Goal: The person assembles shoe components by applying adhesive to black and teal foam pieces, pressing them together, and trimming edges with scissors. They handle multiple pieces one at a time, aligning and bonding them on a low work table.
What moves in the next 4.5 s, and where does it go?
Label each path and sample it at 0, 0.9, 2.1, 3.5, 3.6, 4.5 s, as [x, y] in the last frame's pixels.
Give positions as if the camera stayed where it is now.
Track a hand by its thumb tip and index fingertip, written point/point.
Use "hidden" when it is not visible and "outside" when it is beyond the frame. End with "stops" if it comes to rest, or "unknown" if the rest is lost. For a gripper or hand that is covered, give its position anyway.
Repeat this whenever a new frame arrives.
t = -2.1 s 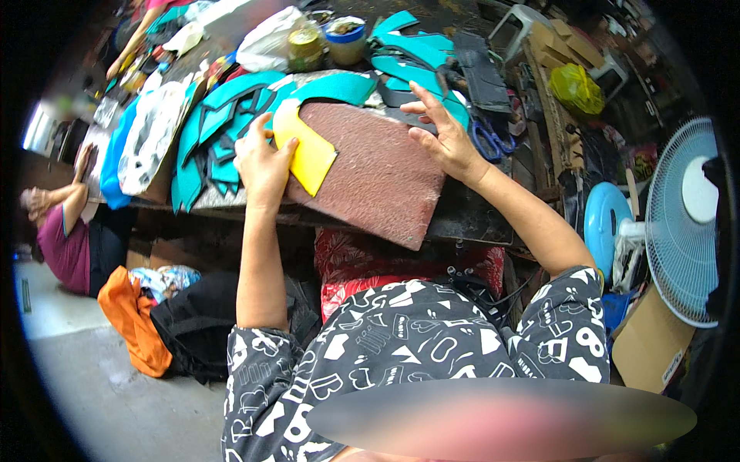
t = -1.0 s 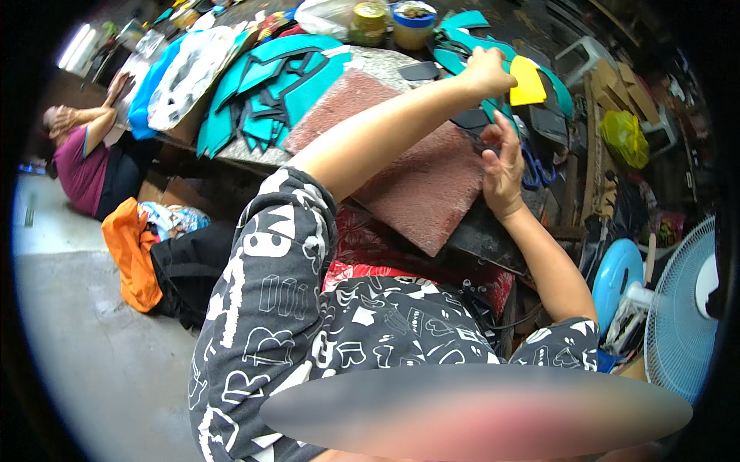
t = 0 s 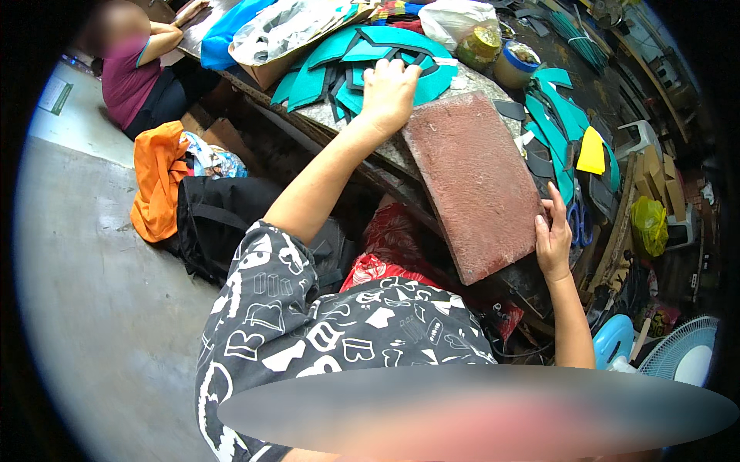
stack of curved teal foam pieces: [425, 79] [378, 35] [375, 49] stops
curved teal foam piece: [407, 38] [407, 38] [407, 38] [447, 72] [446, 72] [434, 56]
left hand: [407, 90]/[415, 71] [408, 72]/[407, 48] [527, 50]/[518, 45] [444, 92]/[446, 80] [436, 84]/[439, 73] [464, 94]/[470, 90]
right hand: [539, 217]/[553, 183] [537, 210]/[552, 174] [515, 163]/[552, 128] [518, 216]/[549, 178] [519, 220]/[550, 182] [518, 227]/[548, 188]

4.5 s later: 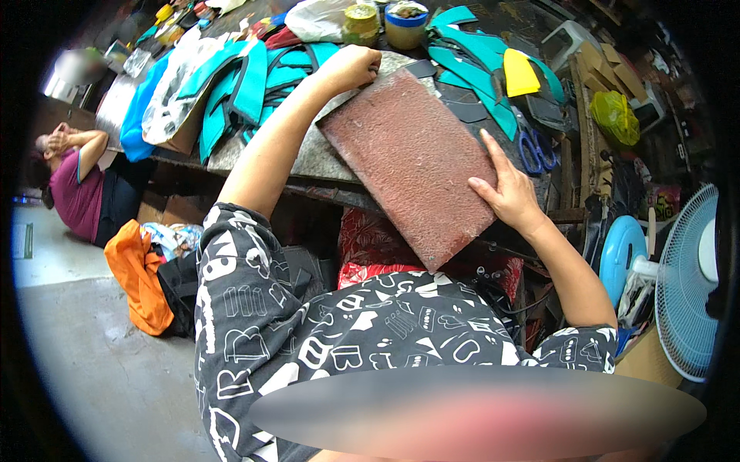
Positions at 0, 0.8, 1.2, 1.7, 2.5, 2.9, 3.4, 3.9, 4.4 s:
reddish-brown rectangular board: [414, 165] [393, 140] [391, 146] stops
teal foam piece with black edge: hidden hidden hidden [456, 20] [472, 33] [469, 4] [406, 118] [394, 119] [399, 126]
left hand: [368, 75]/[373, 69] [403, 160]/[403, 152] [357, 203]/[354, 146] [370, 156]/[371, 135] [376, 155]/[378, 144] [375, 155]/[379, 145] [397, 106]/[429, 111] [394, 118]/[406, 116] [399, 133]/[399, 119]
right hand: [470, 181]/[485, 129] [439, 136]/[454, 78] [441, 99]/[455, 47] [465, 23]/[486, 1] [461, 22]/outside outside [416, 72]/[425, 25] [425, 99]/[441, 32] [438, 107]/[451, 50]

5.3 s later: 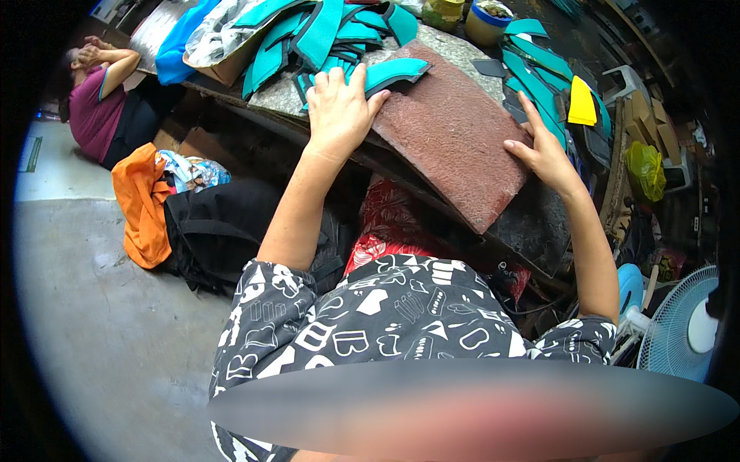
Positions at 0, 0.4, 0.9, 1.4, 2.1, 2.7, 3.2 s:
reddish-brown rectangular board: [449, 133] [457, 154] [581, 113] [509, 71] [221, 154] [167, 162] [148, 192]
teal foam piece with black edge: [376, 77] [373, 70] [396, 89] [378, 96] stops
left hand: [385, 94]/[362, 64] [373, 88]/[348, 63] [397, 103]/[374, 74] [439, 128]/[456, 96] [209, 195]/[195, 178] [161, 187]/[158, 188] [140, 219]/[142, 212]
right hand: [503, 140]/[520, 88] [503, 139]/[507, 96] [632, 143]/[641, 116] [589, 101]/[592, 69] [483, 103]/[485, 56] [520, 96]/[524, 57] [527, 108]/[540, 68]

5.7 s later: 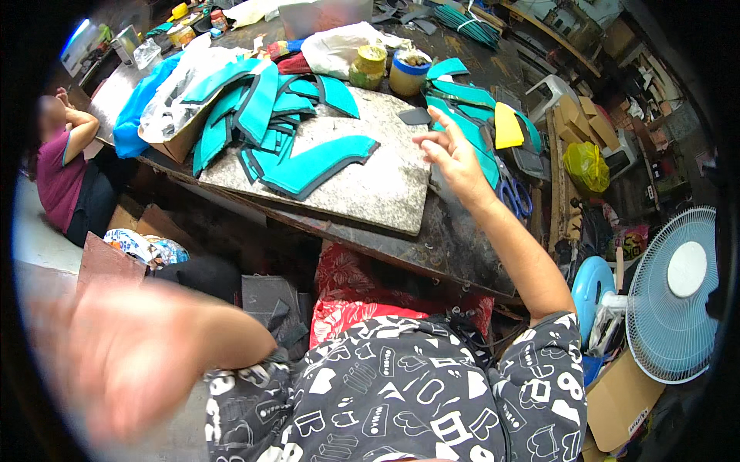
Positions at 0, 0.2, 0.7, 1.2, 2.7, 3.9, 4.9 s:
teal foam piece with black edge: [318, 165] [318, 165] [318, 165] [318, 165] [302, 172] [426, 239] [422, 234]
blue-handled scissors: [512, 189] hidden hidden hidden [516, 207] [474, 230] [472, 236]
clear jar of amber glue: [407, 80] [407, 80] [408, 79] [406, 79] [416, 95] stops
left hand: [108, 333]/[51, 284] [386, 173]/[378, 140] [426, 187]/[428, 172] [442, 166]/[438, 160] [377, 150]/[377, 132] [427, 179]/[431, 169] [422, 177]/[426, 165]
right hand: [424, 139]/[430, 105] [411, 83]/[425, 45] [407, 67]/[416, 49] [406, 66]/[408, 56] [525, 231]/[524, 218] [460, 248]/[471, 242] [458, 251]/[467, 250]

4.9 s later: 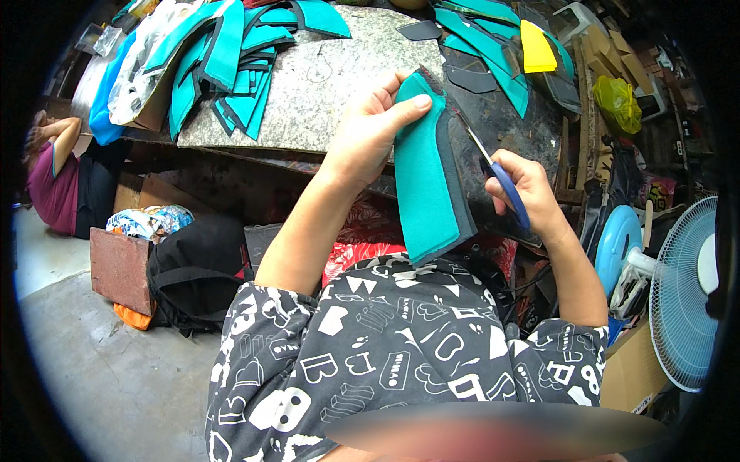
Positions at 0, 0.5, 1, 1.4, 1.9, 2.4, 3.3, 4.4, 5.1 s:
teal foam piece with black edge: [428, 173] [344, 149] [377, 139] [331, 84] [321, 82] [318, 80] [323, 83] [376, 142] [284, 139]
blue-handled scissors: [495, 171] [505, 110] [513, 82] [482, 153] [499, 171] [496, 174] [485, 174] [526, 146] [530, 141]
left hand: [427, 99]/[434, 84] [419, 100]/[435, 105] [461, 179]/[465, 128] [399, 95]/[407, 90] [400, 97]/[407, 91] [403, 101]/[408, 94] [410, 104]/[419, 107] [348, 83]/[363, 58] [307, 99]/[316, 53]
right hand: [478, 186]/[489, 186] [478, 132]/[490, 117] [468, 109]/[480, 86] [482, 164]/[474, 167] [492, 196]/[500, 187] [486, 197]/[502, 192] [469, 191]/[487, 193] [519, 156]/[540, 159] [381, 102]/[374, 55]

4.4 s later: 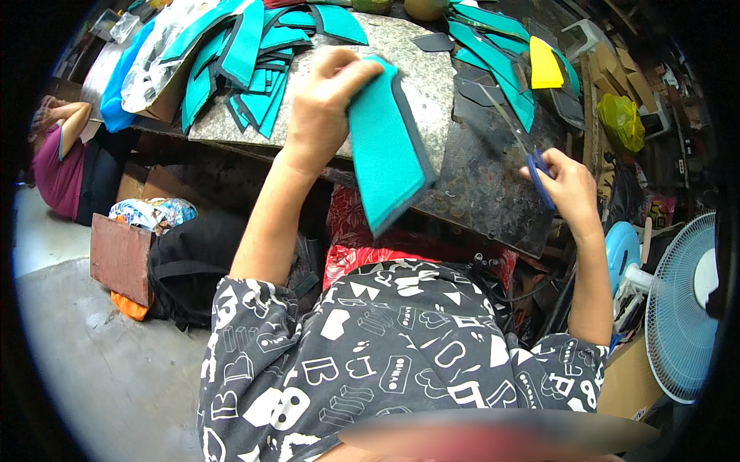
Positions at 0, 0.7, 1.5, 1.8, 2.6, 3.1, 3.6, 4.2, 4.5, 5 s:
teal foam piece with black edge: [386, 148] [297, 139] [378, 158] [378, 126] [378, 126] [378, 126] [378, 126] [378, 126] [378, 126] [382, 133]
clear jar of amber glue: [425, 9] [425, 9] [425, 9] outside [398, 39] [394, 42] [389, 25] stops
blue crusted jar lid: hidden outside outside outside [393, 3] [397, 8] outside outside [389, 0] [389, 0]
left hand: [363, 89]/[381, 66] [324, 101]/[336, 57] [429, 108]/[428, 68] [421, 91]/[409, 50] [419, 9]/outside [414, 27]/outside outside outside [393, 43]/[358, 23] [405, 85]/[394, 71]
right hand: [524, 170]/[544, 174] [393, 110]/[389, 64] [435, 16]/outside outside [389, 31]/outside [371, 48]/[397, 16] [401, 37]/outside [439, 12]/[425, 1] [486, 31]/[456, 19] [472, 71]/[448, 50]

